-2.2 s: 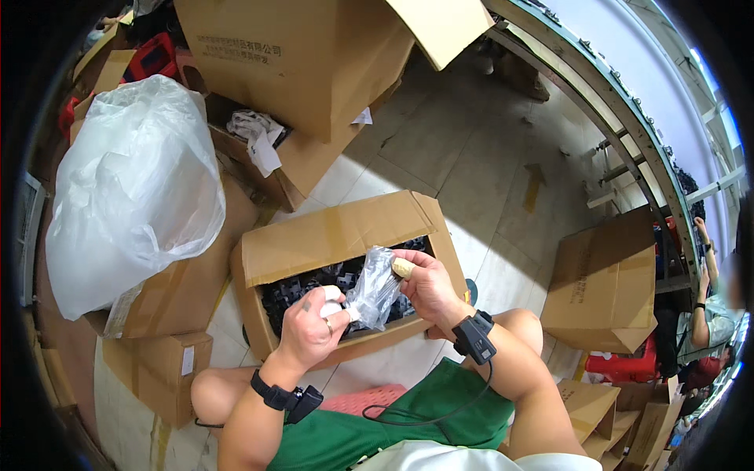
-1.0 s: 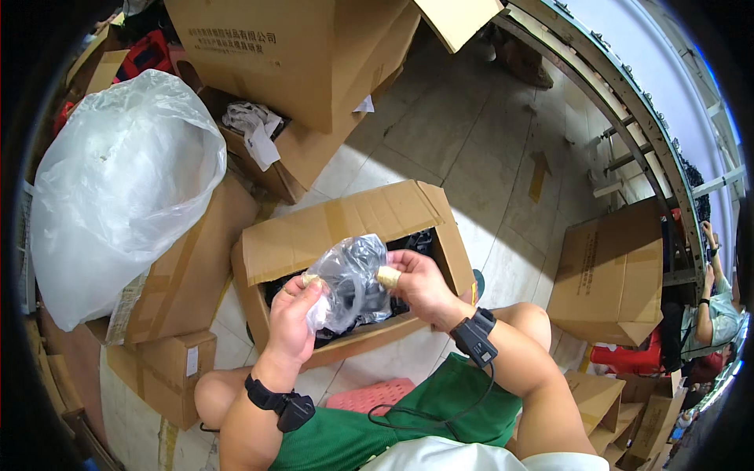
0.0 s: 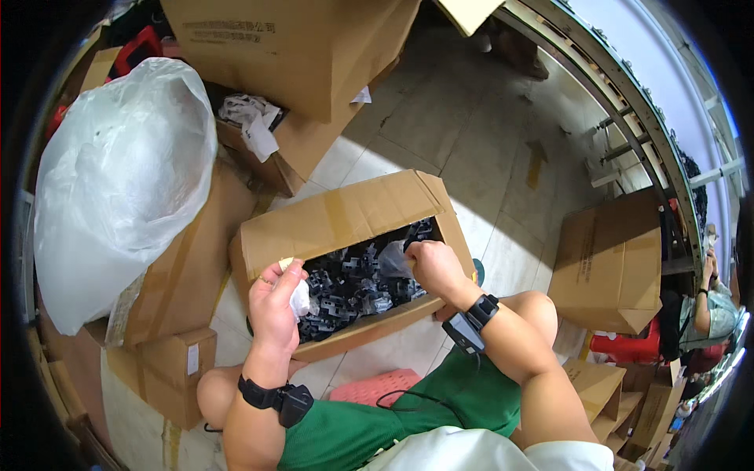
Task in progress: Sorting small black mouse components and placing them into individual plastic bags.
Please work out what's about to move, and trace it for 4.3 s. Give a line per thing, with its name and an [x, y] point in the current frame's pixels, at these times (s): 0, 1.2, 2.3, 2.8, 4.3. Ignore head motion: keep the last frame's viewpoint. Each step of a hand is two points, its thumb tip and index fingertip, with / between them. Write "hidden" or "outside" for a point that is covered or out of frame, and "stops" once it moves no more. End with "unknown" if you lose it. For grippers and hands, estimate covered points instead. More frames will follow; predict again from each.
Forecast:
crumpled wad of plastic bags: [299, 299] [303, 294] [252, 268] hidden [313, 303]
small clear plastic bag: [395, 259] [313, 301] [277, 286] hidden hidden
small clear plastic bag: hidden hidden hidden [334, 282] [421, 243]
left hand: [295, 263]/[297, 265] [294, 264]/[284, 251] [256, 259]/[259, 250] [326, 287]/[315, 274] [320, 271]/[319, 267]
right hand: [417, 262]/[412, 258] [326, 311]/[313, 302] [341, 266]/[344, 256] [344, 274]/[342, 273] [418, 254]/[413, 248]

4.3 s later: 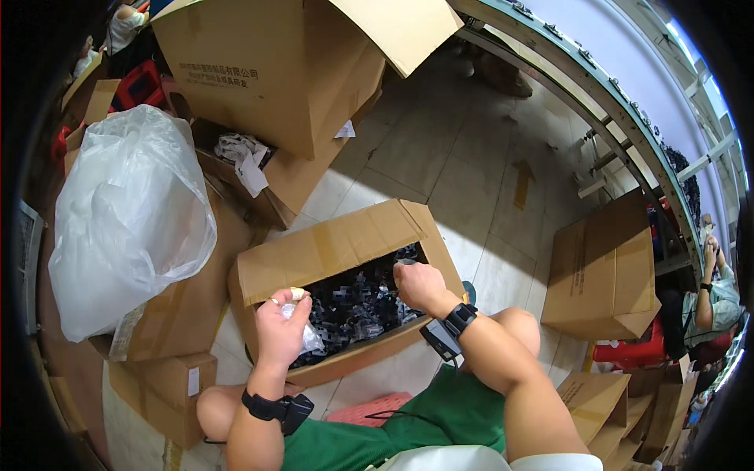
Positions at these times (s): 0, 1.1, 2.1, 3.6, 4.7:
crumpled wad of plastic bags: [302, 330] [314, 315] [319, 329] [280, 307] [301, 310]
small clear plastic bag: [405, 271] [333, 297] hidden hidden hidden
small clear plastic bag: hidden hidden hidden [320, 297] [335, 283]
left hand: [308, 300]/[306, 296] [320, 299]/[320, 302] [340, 320]/[328, 301] [288, 294]/[280, 278] [316, 298]/[316, 297]
right hand: [403, 282]/[398, 276] [348, 325]/[349, 316] [322, 343]/[312, 328] [343, 279]/[334, 274] [343, 275]/[333, 265]

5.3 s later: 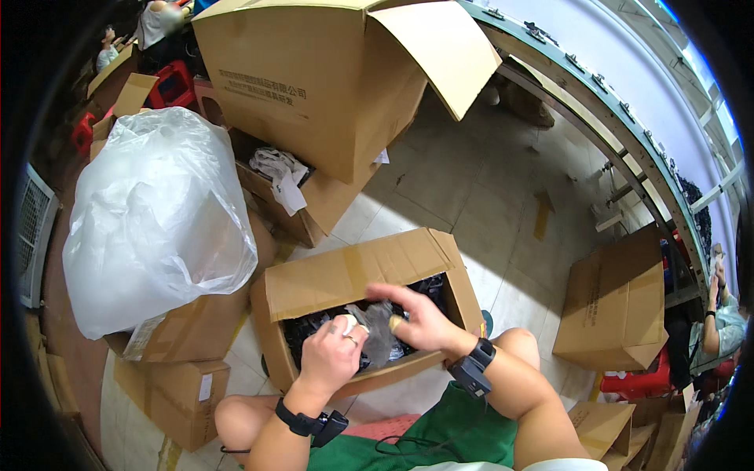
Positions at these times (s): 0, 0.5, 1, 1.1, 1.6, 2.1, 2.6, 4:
crumpled wad of plastic bags: [350, 325] hidden hidden hidden hidden hidden hidden [351, 343]
small clear plastic bag: [376, 330] [381, 348] [377, 329] [375, 317] [378, 323] [377, 322] [376, 326] [367, 332]
right hand: [397, 321]/[376, 290] [388, 332]/[382, 325] [394, 322]/[385, 318] [394, 322]/[388, 318] [389, 326]/[386, 315] [390, 330]/[384, 320] [395, 322]/[391, 306] [379, 337]/[370, 325]

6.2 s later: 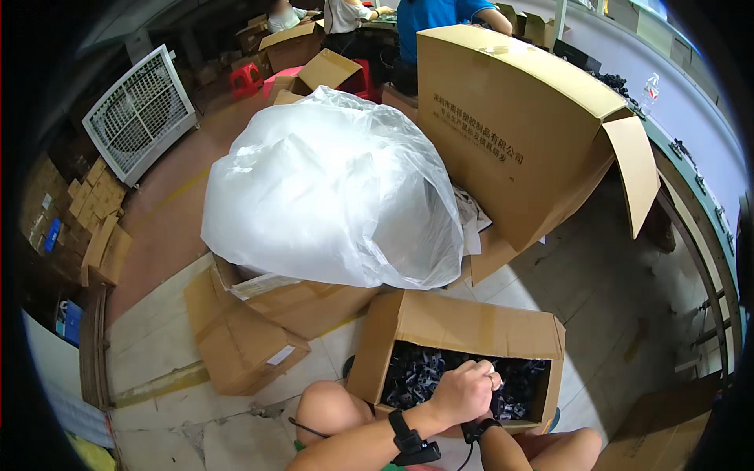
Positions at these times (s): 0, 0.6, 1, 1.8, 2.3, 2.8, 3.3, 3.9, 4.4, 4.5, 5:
crumpled wad of plastic bags: hidden hidden hidden [473, 377] [470, 365] [472, 362] [478, 371] [486, 398] [467, 394] stops
small clear plastic bag: hidden hidden hidden [494, 363] [493, 365] [495, 361] [505, 357] [512, 368] [502, 369] stops
left hand: [488, 385]/[492, 385] [493, 389]/[499, 386] [482, 378]/[490, 374] [482, 383]/[481, 360] [483, 360]/[482, 350] [483, 355]/[483, 347] [489, 360]/[489, 358] [491, 398]/[486, 392] [467, 393]/[459, 389] [466, 393]/[459, 388] [469, 389]/[461, 382]
right hand: [454, 415]/[463, 395] [446, 406]/[454, 389] [449, 397]/[458, 387] [506, 369]/[506, 360] [509, 373]/[496, 368] [495, 398]/[490, 370] [523, 366]/[519, 360] [526, 364]/[528, 362] [510, 374]/[512, 365] [508, 373]/[511, 367] [507, 372]/[508, 371]

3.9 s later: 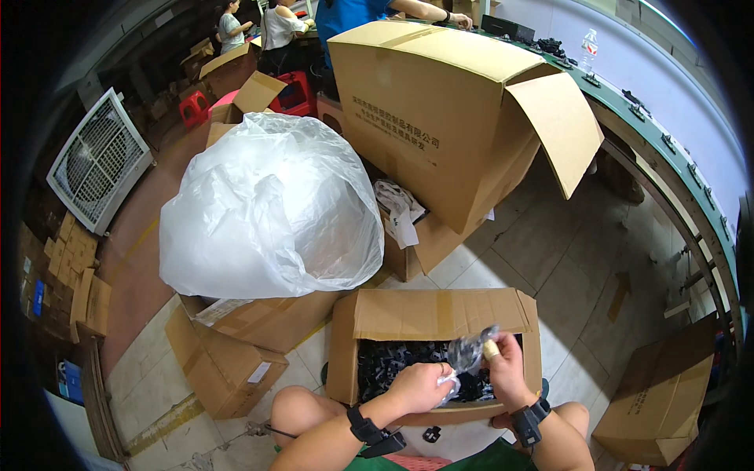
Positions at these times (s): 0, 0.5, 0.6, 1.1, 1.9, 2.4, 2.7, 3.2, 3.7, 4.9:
crumpled wad of plastic bags: [448, 384] [430, 382] [431, 381] [430, 377] [424, 357] [386, 347] [390, 367] [426, 347] [423, 373] [450, 376]
small clear plastic bag: [471, 350] [463, 352] [458, 356] [463, 356] [439, 339] [407, 315] [412, 331] [449, 315] [439, 339] [466, 358]
small black mouse component: [431, 434] [431, 434] [431, 434] [431, 434] [431, 434] [432, 425] [433, 426] [418, 450] hidden hidden
left hand: [452, 383]/[448, 377] [429, 381]/[421, 378] [428, 381]/[421, 377] [429, 377]/[421, 371] [428, 362]/[432, 351] [396, 348]/[395, 337] [395, 369]/[400, 352] [422, 347]/[423, 335] [430, 375]/[431, 362] [448, 385]/[454, 374]
right hand: [484, 344]/[487, 341] [471, 356]/[472, 347] [470, 356]/[473, 349] [468, 355]/[469, 353] [440, 420]/[435, 420] [427, 438]/[426, 424] [426, 438]/[427, 428] [414, 447]/[411, 443] [444, 376]/[447, 363] [452, 377]/[453, 364]

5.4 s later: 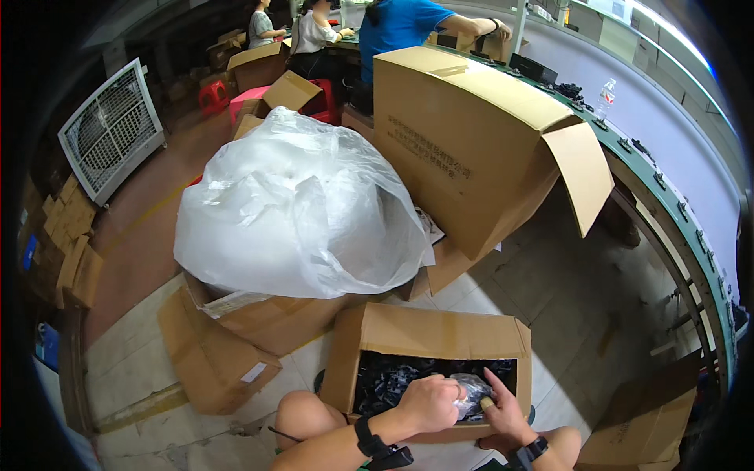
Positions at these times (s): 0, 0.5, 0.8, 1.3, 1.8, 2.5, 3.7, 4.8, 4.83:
crumpled wad of plastic bags: [451, 391] [446, 392] [447, 395] [448, 400] [426, 379] [422, 374] [454, 384] [440, 384] [439, 385]
small clear plastic bag: [470, 394] [463, 383] [463, 385] [475, 387] [459, 375] [439, 392] [460, 374] hidden hidden
left hand: [450, 404]/[457, 399] [460, 396]/[451, 368] [454, 394]/[455, 372] [455, 397]/[453, 392] [441, 375]/[432, 374] [439, 372]/[431, 370] [469, 393]/[462, 368] [463, 385]/[455, 365] [461, 385]/[455, 365]
right hand: [479, 401]/[477, 378] [476, 388]/[470, 382] [478, 397]/[462, 385] [490, 373]/[489, 369] [487, 370]/[489, 364] [461, 384]/[463, 371] [449, 390]/[438, 376] [442, 393]/[452, 377] [443, 392]/[452, 376]

